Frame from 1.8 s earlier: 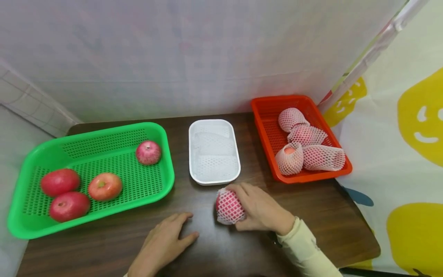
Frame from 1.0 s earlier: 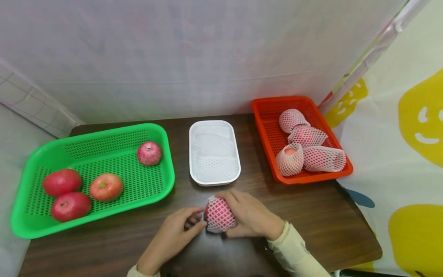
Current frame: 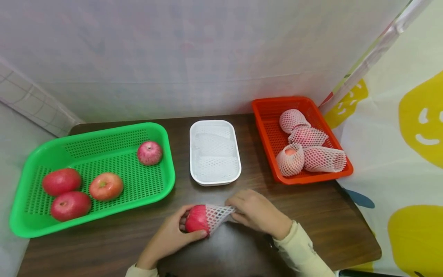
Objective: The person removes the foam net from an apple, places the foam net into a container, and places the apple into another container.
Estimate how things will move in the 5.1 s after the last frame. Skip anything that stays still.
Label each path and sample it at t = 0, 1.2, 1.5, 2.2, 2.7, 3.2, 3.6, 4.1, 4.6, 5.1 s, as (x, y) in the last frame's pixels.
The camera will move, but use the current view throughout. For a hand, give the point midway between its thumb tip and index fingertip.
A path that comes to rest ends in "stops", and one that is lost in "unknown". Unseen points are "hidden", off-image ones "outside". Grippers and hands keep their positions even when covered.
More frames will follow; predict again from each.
red apple: (199, 220) (194, 227) (195, 226) (198, 226) (165, 200) (104, 153) (99, 159) (101, 163) stops
white foam net: (217, 216) (209, 138) (210, 132) (217, 126) stops
left hand: (201, 218) (195, 224) (195, 224) (197, 224) (167, 195) (107, 154) (98, 163) (99, 160) (144, 188) (179, 219)
right hand: (226, 209) (214, 144) (218, 139) (231, 189) (232, 191) (234, 197) (233, 199) (233, 198) (230, 199) (234, 196)

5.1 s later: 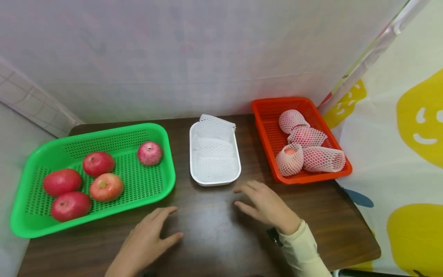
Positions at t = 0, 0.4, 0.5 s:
right hand: (234, 196) (278, 132) unknown

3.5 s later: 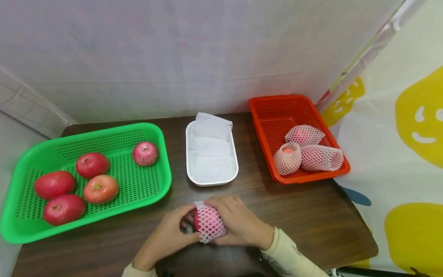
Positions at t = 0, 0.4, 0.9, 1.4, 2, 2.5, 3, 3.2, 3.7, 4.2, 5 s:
streaked pink-red apple: (208, 221) (201, 222) (185, 218) (188, 224) (189, 226) (189, 225) (183, 219) (165, 204) (115, 145) (121, 153) (119, 155)
white foam net: (210, 222) (210, 224) (219, 199) (211, 105) (206, 150) (211, 141) stops
left hand: (201, 220) (197, 220) (186, 216) (187, 221) (188, 222) (188, 222) (183, 215) (165, 200) (119, 149) (121, 154) (167, 209)
right hand: (207, 221) (207, 221) (230, 190) (224, 109) (209, 152) (217, 156) (230, 178) (231, 180) (233, 187) (234, 191) (231, 195)

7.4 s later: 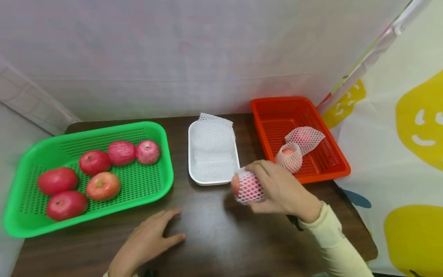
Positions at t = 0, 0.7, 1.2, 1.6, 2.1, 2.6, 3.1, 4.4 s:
red-yellow apple: (246, 186) (214, 209) (205, 214) (198, 216) (186, 215) (186, 220) (186, 222) (144, 182)
white foam net: (250, 186) (217, 209) (209, 213) (209, 216) (218, 192) (212, 113) (208, 154) (211, 167)
left hand: (182, 222) (190, 215) (201, 213) (199, 213) (188, 213) (189, 218) (189, 220) (150, 182)
right hand: (245, 185) (213, 208) (205, 214) (206, 211) (228, 181) (224, 117) (213, 153) (228, 176)

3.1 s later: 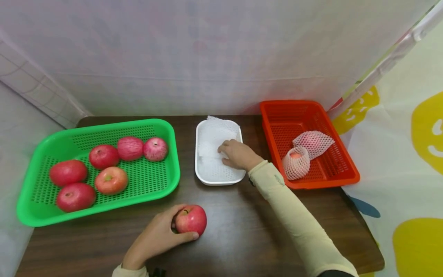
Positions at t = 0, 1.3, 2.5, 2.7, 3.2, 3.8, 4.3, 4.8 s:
red-yellow apple: (190, 221) (151, 179) (150, 182) stops
white foam net: (215, 154) (218, 167) (219, 177) stops
white foam net: (314, 144) (314, 144) (314, 144) (314, 144) (314, 144) (314, 144) (310, 142) (304, 144)
left hand: (194, 219) (157, 179) (149, 177) (151, 179) (153, 182) (158, 189) (179, 212) (191, 221)
right hand: (219, 153) (234, 178) (232, 194) (229, 191) (232, 190) (270, 173) (307, 136) (303, 144)

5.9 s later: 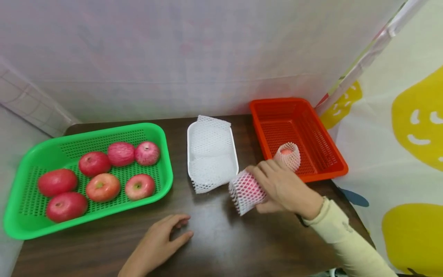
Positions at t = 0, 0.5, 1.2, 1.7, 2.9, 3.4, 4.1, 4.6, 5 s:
deep red apple: (252, 189) (226, 218) (215, 218) (201, 224) (190, 227) (191, 227) (192, 227) (162, 202) (124, 165)
white foam net: (246, 192) (220, 222) (210, 220) (207, 225) (212, 137) (212, 147) stops
left hand: (191, 225) (195, 226) (202, 222) (197, 226) (191, 224) (192, 225) (193, 223) (164, 198) (126, 164)
right hand: (250, 186) (225, 216) (212, 217) (209, 221) (222, 139) (220, 150) (236, 181) (236, 186) (238, 191)

